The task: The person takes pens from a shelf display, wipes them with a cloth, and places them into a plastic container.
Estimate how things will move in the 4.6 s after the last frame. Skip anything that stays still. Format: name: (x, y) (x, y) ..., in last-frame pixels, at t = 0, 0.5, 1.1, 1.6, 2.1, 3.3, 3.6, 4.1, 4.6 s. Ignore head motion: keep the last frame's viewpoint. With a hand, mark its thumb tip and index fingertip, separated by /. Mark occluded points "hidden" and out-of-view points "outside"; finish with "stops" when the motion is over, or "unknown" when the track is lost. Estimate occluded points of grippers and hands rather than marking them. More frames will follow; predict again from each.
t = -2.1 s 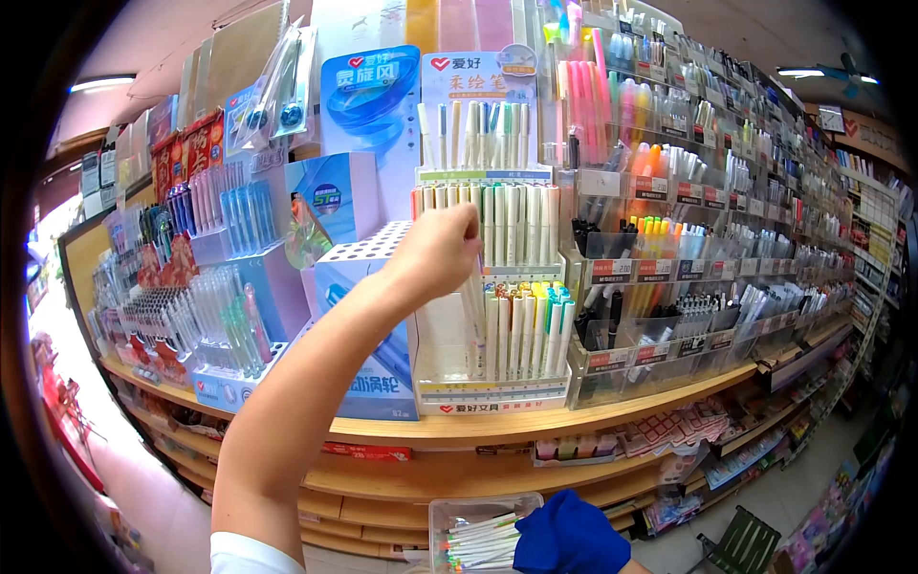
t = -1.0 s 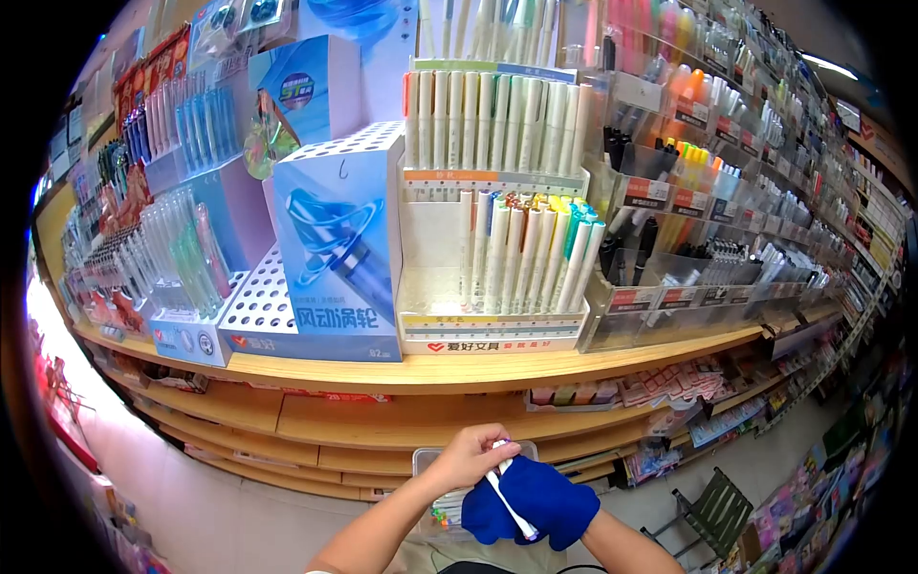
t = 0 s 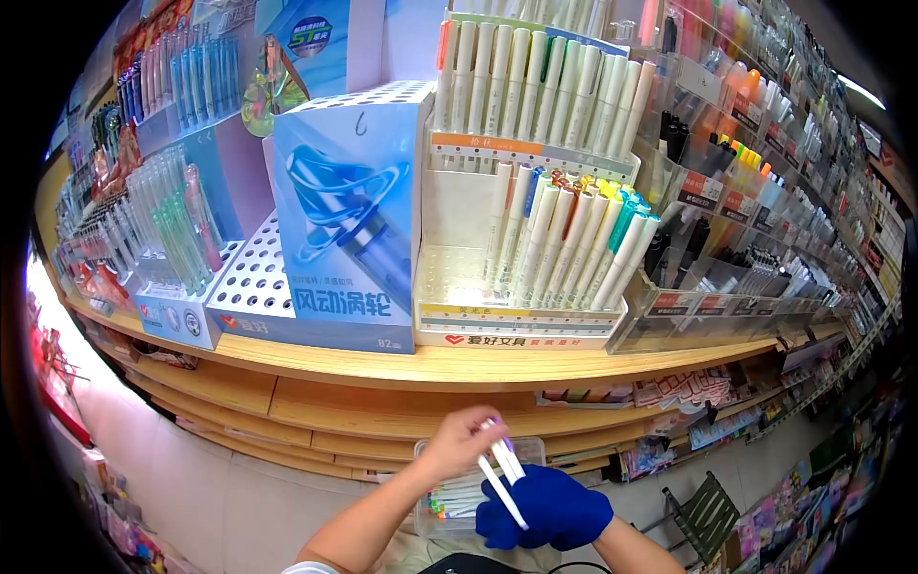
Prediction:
bunch of white marker pens: (505, 471) (509, 497) (517, 494) (520, 458) (501, 459) (541, 483) (532, 484) stops
blue cloth: (546, 509) (543, 519) (540, 520) (546, 522) (566, 509) (583, 482) (577, 489) (579, 481) (591, 474)
left hand: (505, 427)/(506, 431) (519, 454)/(526, 457) (531, 465)/(532, 460) (496, 432)/(503, 421) (508, 468)/(517, 472) (537, 502)/(535, 497) (539, 504)/(537, 513) (534, 501)/(539, 506) (526, 497)/(542, 505)
right hand: (507, 492)/(494, 492) (502, 548)/(493, 545) (501, 527)/(495, 513) (505, 514)/(505, 512) (517, 527)/(522, 504) (537, 495)/(544, 463) (544, 482)/(543, 460) (540, 487)/(542, 454) (550, 485)/(560, 438)

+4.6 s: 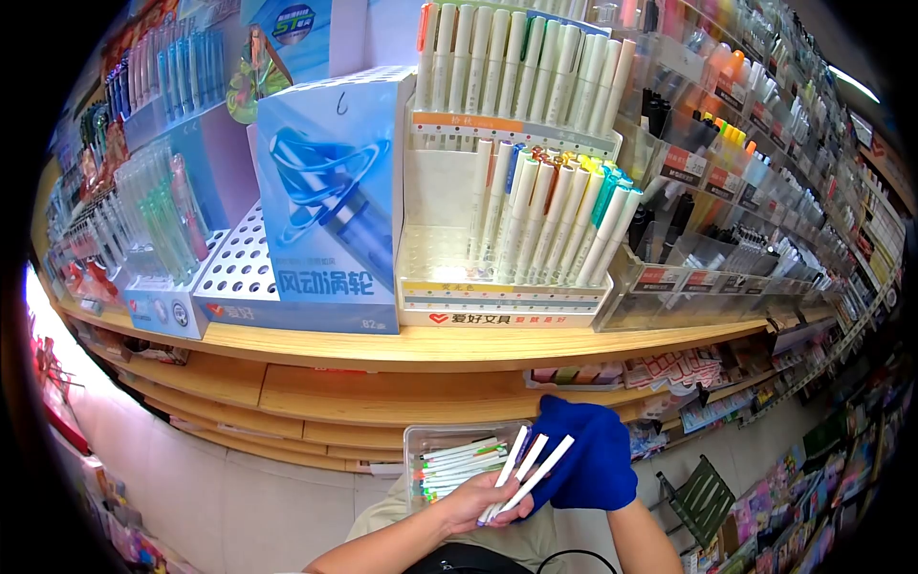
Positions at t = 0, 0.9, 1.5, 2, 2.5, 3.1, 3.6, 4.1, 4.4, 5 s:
blue cloth: (582, 455) (581, 458) (589, 454) (585, 463) (572, 475) (571, 476) (575, 477) (589, 473) (594, 466) (609, 460)
left hand: (517, 479)/(534, 488) (519, 478)/(518, 481) (522, 485)/(517, 483) (519, 482)/(518, 484) (523, 481)/(524, 489) (522, 480)/(525, 487) (522, 484)/(521, 489) (522, 490)/(515, 490) (515, 486)/(515, 482) (518, 485)/(519, 482)
right hand: (542, 467)/(550, 418) (546, 473)/(551, 435) (556, 468)/(561, 440) (541, 488)/(554, 446) (530, 497)/(534, 456) (536, 476)/(539, 465) (537, 481)/(548, 459) (545, 478)/(559, 460) (559, 457)/(578, 445) (597, 432)/(615, 422)

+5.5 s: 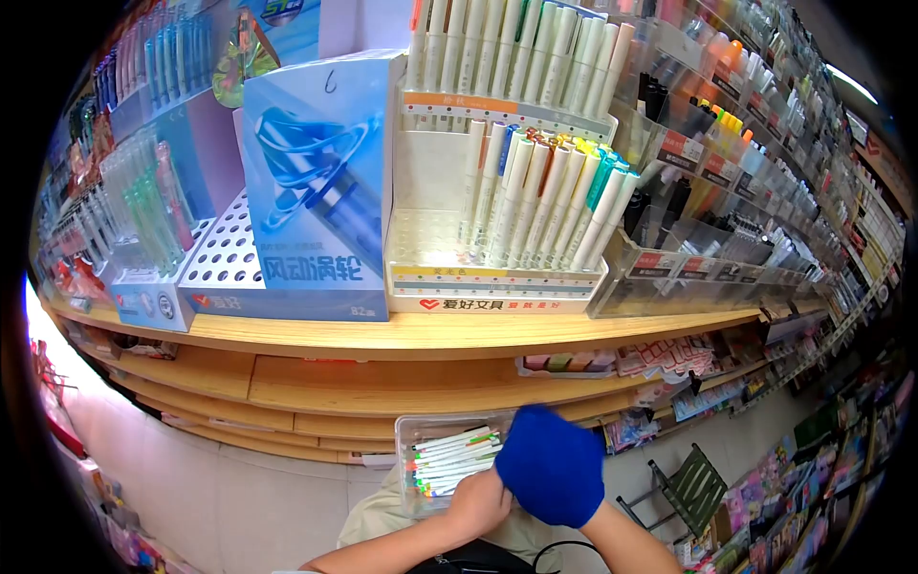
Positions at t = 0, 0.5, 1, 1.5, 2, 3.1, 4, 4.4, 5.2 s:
bunch of white marker pens: (521, 461) (524, 465) (518, 461) (520, 463) (516, 454) (486, 421) (473, 416) (443, 406) (527, 440)
blue cloth: (552, 465) (593, 450) (598, 455) (587, 461) (568, 473) (566, 473) (571, 461) (559, 481) (567, 457)
left hand: (514, 481)/(507, 468) (518, 481)/(503, 474) (509, 478)/(499, 470) (516, 478)/(517, 476) (524, 470)/(524, 464) (495, 429)/(498, 428) (483, 409)/(496, 413) (451, 394)/(462, 394) (522, 451)/(536, 468)
right hand: (517, 470)/(521, 445) (550, 457)/(556, 443) (563, 449)/(578, 435) (554, 464)/(565, 447) (527, 491)/(533, 460) (535, 483)/(529, 465) (532, 484)/(524, 470) (518, 499)/(507, 489) (530, 468)/(524, 451)

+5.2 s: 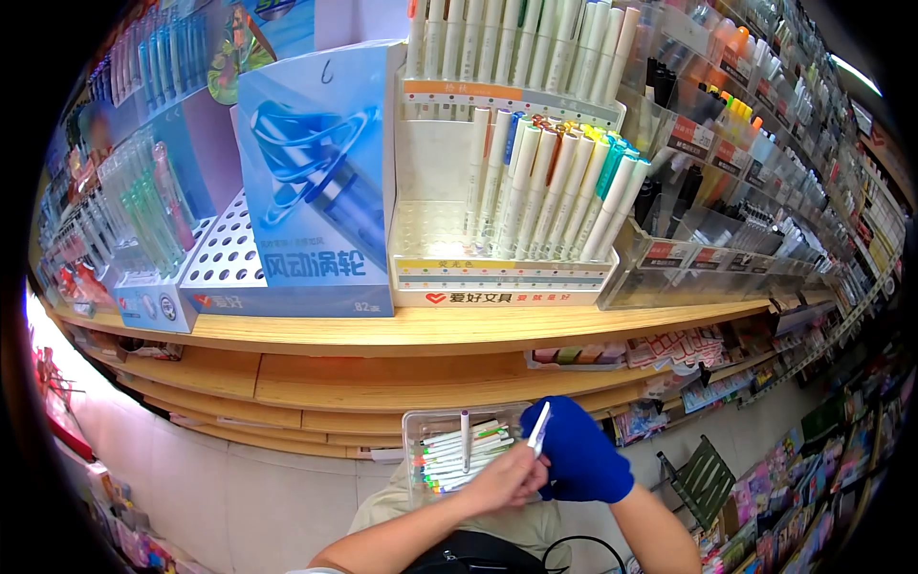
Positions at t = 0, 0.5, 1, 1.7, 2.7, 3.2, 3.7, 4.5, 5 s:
bunch of white marker pens: (536, 435) (553, 453) (568, 436) (556, 443) (519, 458) (465, 440) (451, 452) (478, 449) (494, 440)
blue cloth: (578, 452) (578, 456) (586, 450) (578, 463) (587, 484) (628, 488) (631, 485) (636, 476) (641, 478)
left hand: (532, 447)/(546, 463) (552, 469)/(553, 477) (560, 472)/(552, 472) (533, 467)/(531, 452) (543, 448)/(538, 443) (430, 409)/(430, 408) (454, 473)/(445, 460) (467, 473)/(469, 465) (487, 458)/(485, 446)
right hand: (540, 464)/(534, 446) (574, 416)/(557, 419) (547, 443)/(564, 417) (544, 462)/(542, 437) (567, 543)/(544, 503) (603, 547)/(601, 538) (604, 507)/(596, 504) (609, 499)/(618, 484) (622, 498)/(614, 492)

